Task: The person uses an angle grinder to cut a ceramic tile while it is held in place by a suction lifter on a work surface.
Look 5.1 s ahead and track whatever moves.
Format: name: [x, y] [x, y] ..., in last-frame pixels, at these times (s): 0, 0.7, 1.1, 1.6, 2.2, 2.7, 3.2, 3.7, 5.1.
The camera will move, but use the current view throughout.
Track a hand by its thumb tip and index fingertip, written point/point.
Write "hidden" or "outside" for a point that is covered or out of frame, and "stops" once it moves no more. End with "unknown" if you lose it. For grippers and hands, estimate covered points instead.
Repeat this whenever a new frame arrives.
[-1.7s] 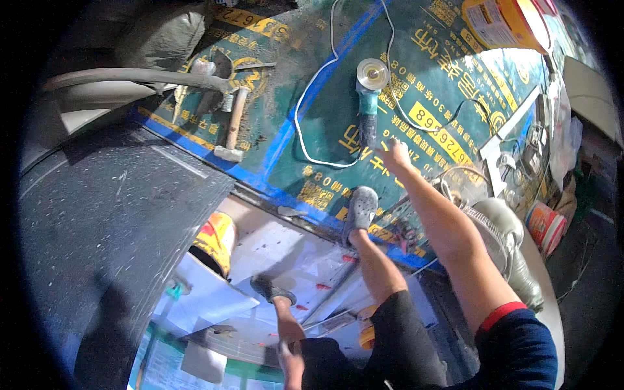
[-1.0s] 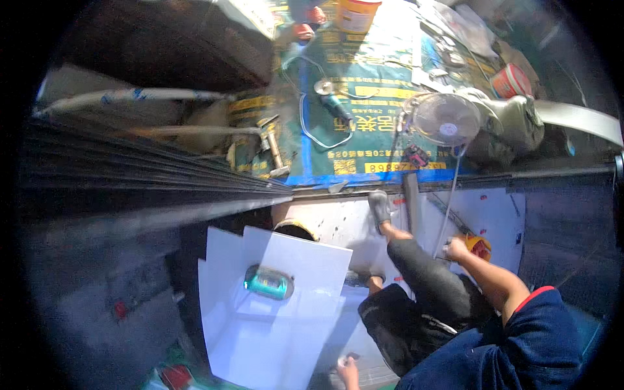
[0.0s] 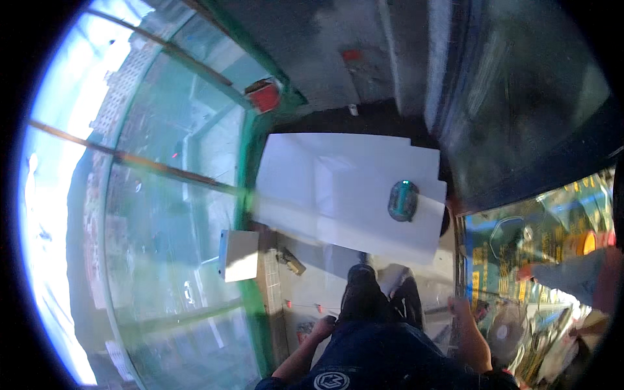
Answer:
left hand: [338, 323]/[337, 319] [314, 246]/[317, 250] [336, 244]/[336, 247] [327, 266]/[327, 267] [303, 297]/[304, 297] [275, 303]/[273, 300] [292, 278]/[293, 275] [304, 267]/[306, 263] [363, 255]/[363, 254]
right hand: [455, 299]/[454, 302] [415, 288]/[415, 289] [416, 294]/[415, 297] [436, 271]/[437, 273] [413, 270]/[413, 274] [389, 283]/[391, 282] [409, 260]/[411, 259] [467, 243]/[465, 244] [482, 283]/[487, 284]

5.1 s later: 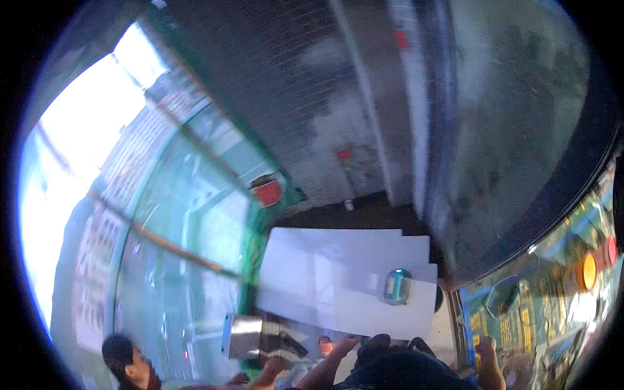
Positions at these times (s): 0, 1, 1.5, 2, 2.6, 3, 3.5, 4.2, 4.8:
left hand: [355, 343]/[354, 342] [356, 354]/[352, 357] [363, 354]/[364, 357] [365, 354]/[368, 353] [362, 375]/[368, 375] outside [333, 372]/[334, 374] [353, 380]/[351, 383] [350, 377]/[349, 379]
right hand: [473, 345]/[477, 345] [469, 323]/[468, 326] [471, 317]/[471, 318] [452, 275]/[455, 274] [372, 318]/[375, 313] [381, 328]/[383, 324] [438, 324]/[441, 324] [446, 319]/[446, 318] [443, 318]/[445, 318]

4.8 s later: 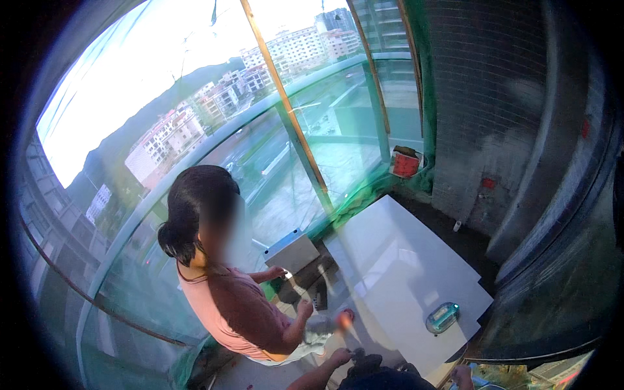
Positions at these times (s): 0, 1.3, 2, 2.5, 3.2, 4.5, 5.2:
left hand: [355, 355]/[350, 355] [350, 354]/[347, 357] [343, 359]/[348, 356] [350, 355]/[351, 355] [347, 354]/[348, 353] outside [350, 352]/[349, 353]
right hand: [452, 373]/[453, 375] [451, 365]/[450, 369] [450, 375]/[450, 378] [453, 379]/[453, 381] [450, 375]/[449, 378] [466, 355]/[466, 356] outside

